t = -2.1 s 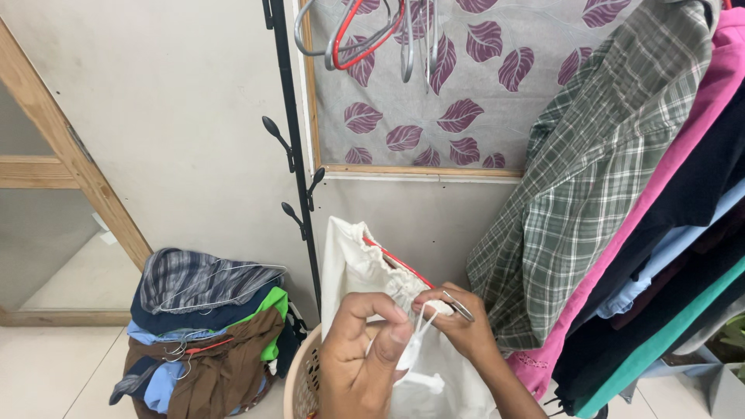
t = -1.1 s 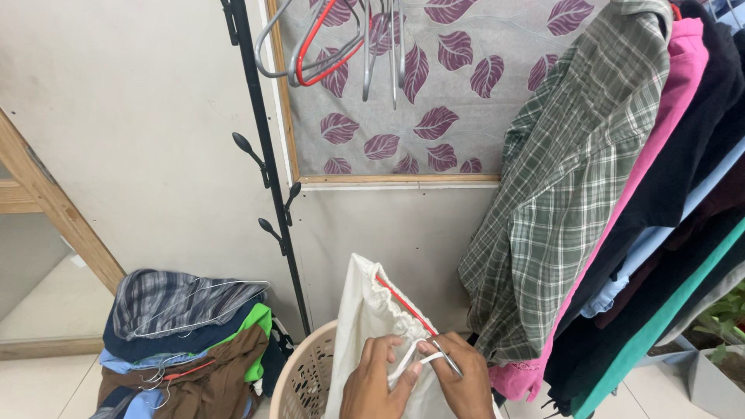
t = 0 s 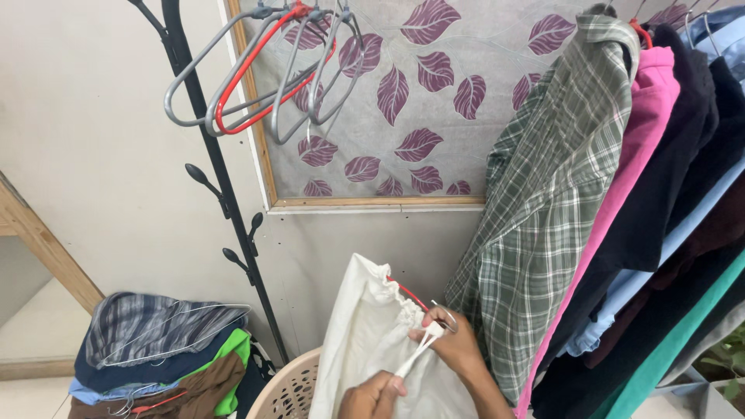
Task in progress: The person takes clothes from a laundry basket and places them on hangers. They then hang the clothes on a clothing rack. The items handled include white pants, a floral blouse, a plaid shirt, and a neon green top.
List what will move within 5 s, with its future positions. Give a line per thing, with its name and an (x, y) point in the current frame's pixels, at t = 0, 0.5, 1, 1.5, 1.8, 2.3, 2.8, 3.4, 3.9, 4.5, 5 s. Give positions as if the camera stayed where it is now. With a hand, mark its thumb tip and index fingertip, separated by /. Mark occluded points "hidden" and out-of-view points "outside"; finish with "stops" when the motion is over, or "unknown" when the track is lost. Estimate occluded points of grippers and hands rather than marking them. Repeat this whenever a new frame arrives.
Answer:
white drawstring pants: (378, 343) (422, 337) (422, 348) (459, 323) (452, 317) (455, 312) (479, 285) (477, 284) (550, 263) (584, 244) (585, 148)
red hanger: (426, 311) (472, 308) (490, 338) (523, 268) (517, 257) (523, 238) (558, 200) (546, 179) (599, 99) (661, 59) (675, 37)
left hand: (395, 380)/(397, 394) (424, 367)/(403, 331) (512, 395)/(459, 335) (502, 389)/(463, 361) (504, 386)/(469, 357) (552, 372)/(494, 316) (577, 353)/(517, 294) (557, 334)/(509, 273) (529, 274)/(495, 216) (579, 240)/(516, 183) outside/(690, 163)
right hand: (408, 333)/(425, 329) (481, 315)/(465, 318) (502, 329)/(476, 348) (552, 243)/(508, 257) (541, 225)/(499, 243) (553, 204)/(507, 225) (603, 152)/(543, 183) (580, 120)/(533, 145) (664, 7)/(587, 48) outside outside

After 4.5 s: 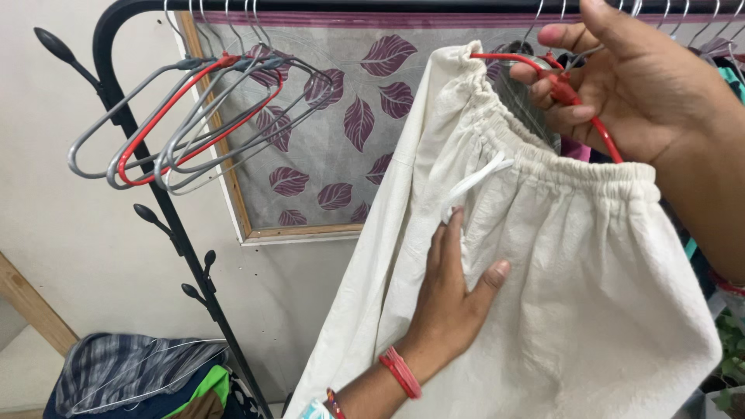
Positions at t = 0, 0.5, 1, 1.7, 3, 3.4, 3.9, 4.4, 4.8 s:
white drawstring pants: (512, 268) (500, 176) (560, 281) (544, 337) (476, 375) (448, 366) (463, 318) (445, 256) (455, 224)
red hanger: (563, 91) (572, 71) (580, 49) (538, 171) (487, 259) (460, 262) (466, 188) (465, 130) (464, 92)
left hand: (508, 264)/(454, 208) (672, 332)/(587, 190) (593, 111)/(529, 52) (544, 138)/(538, 102) (502, 176)/(511, 181) (505, 186)/(510, 194) (481, 124)/(489, 175) (500, 68)/(484, 123) (496, 42)/(486, 79)
right hand: outside/(555, 36) outside/(565, 5) outside/(554, 17) (503, 93)/(500, 125) (483, 212)/(502, 170) (485, 206)/(529, 170) (475, 165)/(483, 109) (493, 111)/(493, 59) (494, 61)/(506, 32)

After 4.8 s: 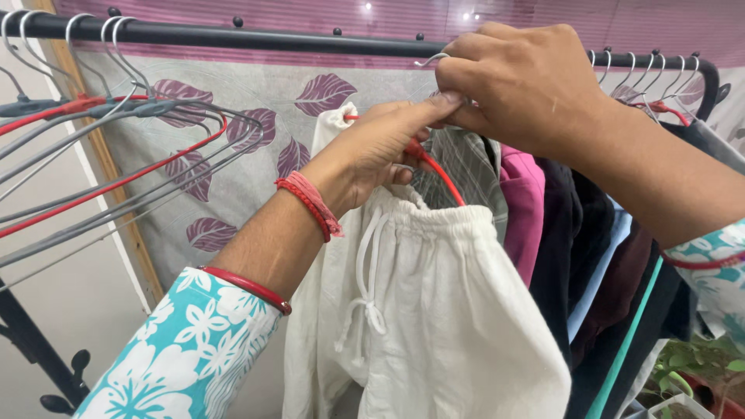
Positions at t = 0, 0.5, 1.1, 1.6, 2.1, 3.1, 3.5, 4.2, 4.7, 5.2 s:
white drawstring pants: (419, 308) (445, 259) (424, 247) (412, 259) (412, 262) (404, 284) (421, 315) (414, 336) stops
red hanger: (416, 150) (438, 84) hidden hidden hidden (424, 105) (434, 115) stops
left hand: (448, 95)/(438, 132) (444, 34)/(445, 68) (439, 82)/(433, 76) (440, 104)/(432, 93) (432, 103)/(422, 92) (429, 122)/(419, 124) (461, 186)/(414, 126) (465, 199)/(423, 145) (303, 169)/(289, 162) (89, 193)/(92, 186)
right hand: (446, 114)/(458, 83) (453, 42)/(481, 22) (436, 64)/(463, 35) (432, 87)/(437, 37) (424, 78)/(439, 48) (436, 130)/(439, 54) (462, 130)/(449, 79) (438, 121)/(428, 103) (375, 95)/(374, 98) (248, 146)/(253, 133)

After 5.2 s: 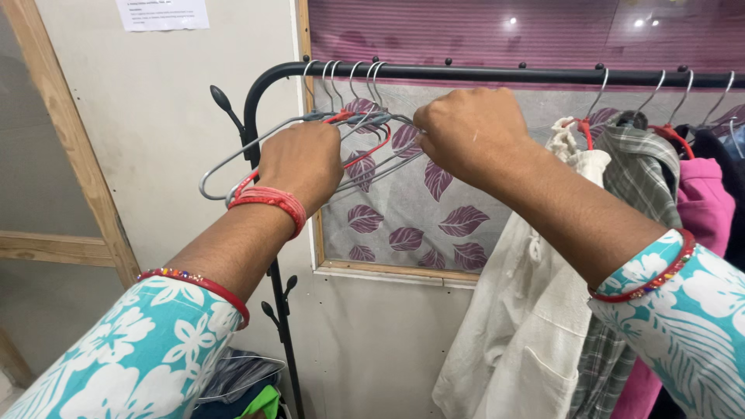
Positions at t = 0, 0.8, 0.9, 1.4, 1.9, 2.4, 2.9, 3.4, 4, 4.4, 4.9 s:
grey hanger: (378, 145) (377, 142) (387, 142) (436, 137) (475, 165) (472, 272) (395, 394) outside outside outside outside
left hand: (322, 160)/(322, 157) (350, 176)/(339, 172) (365, 172)/(352, 169) (475, 207)/(458, 179) (514, 273)/(505, 272) (456, 327)/(436, 306) (381, 370)/(379, 376) outside outside outside outside
right hand: (424, 142)/(427, 134) (370, 148)/(377, 171) (374, 140)/(376, 169) (450, 125)/(439, 135) (497, 185)/(480, 191) (509, 375)/(485, 368) outside outside outside outside outside

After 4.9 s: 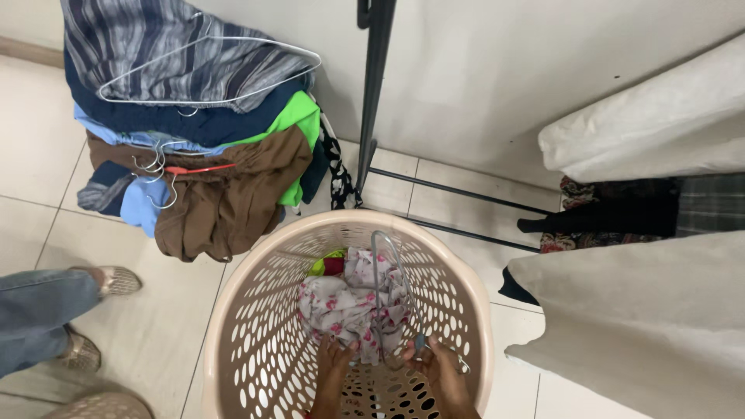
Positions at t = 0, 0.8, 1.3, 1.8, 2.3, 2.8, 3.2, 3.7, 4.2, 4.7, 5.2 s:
grey hanger: (398, 308) (402, 294) (413, 290) (433, 304) (493, 273) outside outside (495, 301) (635, 315) outside outside
white and pink floral blouse: (352, 305) (363, 287) (364, 298) (361, 318) (407, 333) (476, 399) (518, 407) outside outside outside outside
left hand: (354, 341)/(324, 337) (371, 290)/(357, 286) (357, 307)/(353, 299) (375, 360)/(393, 344) (391, 353)/(402, 323) (423, 391)/(381, 318) (388, 339)/(392, 338) (430, 349)/(467, 368) outside/(433, 354) outside (512, 412)/(522, 412)
right hand: (434, 337)/(412, 347) (442, 307)/(428, 316) (453, 315)/(438, 317) (420, 374)/(428, 352) (475, 359)/(472, 333) outside outside/(688, 400) (459, 411)/(475, 370) outside/(583, 410) outside outside

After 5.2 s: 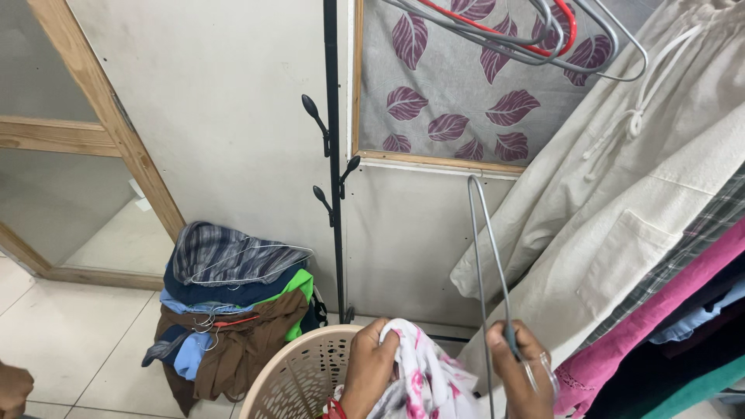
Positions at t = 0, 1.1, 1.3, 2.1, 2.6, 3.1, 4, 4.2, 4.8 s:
grey hanger: (495, 291) (446, 292) (460, 281) (528, 288) (422, 292) (438, 302) (430, 330) (449, 321) (465, 341)
white and pink floral blouse: (425, 378) (440, 370) (429, 370) (403, 334) (385, 329) (375, 328) (356, 293) (393, 299) (394, 333)
left hand: (398, 333)/(405, 338) (418, 354)/(419, 343) (411, 330)/(412, 334) (409, 259)/(413, 267) (358, 234)/(360, 242) (352, 236)/(355, 250) (416, 308)/(423, 291) (405, 310)/(402, 289) (340, 251)/(344, 249)
right hand: (493, 336)/(491, 339) (457, 328)/(454, 340) (473, 315)/(467, 329) (558, 345)/(502, 357) (453, 327)/(440, 319) (458, 356)/(458, 311) (430, 346)/(419, 316) (456, 337)/(446, 313) (490, 348)/(474, 327)

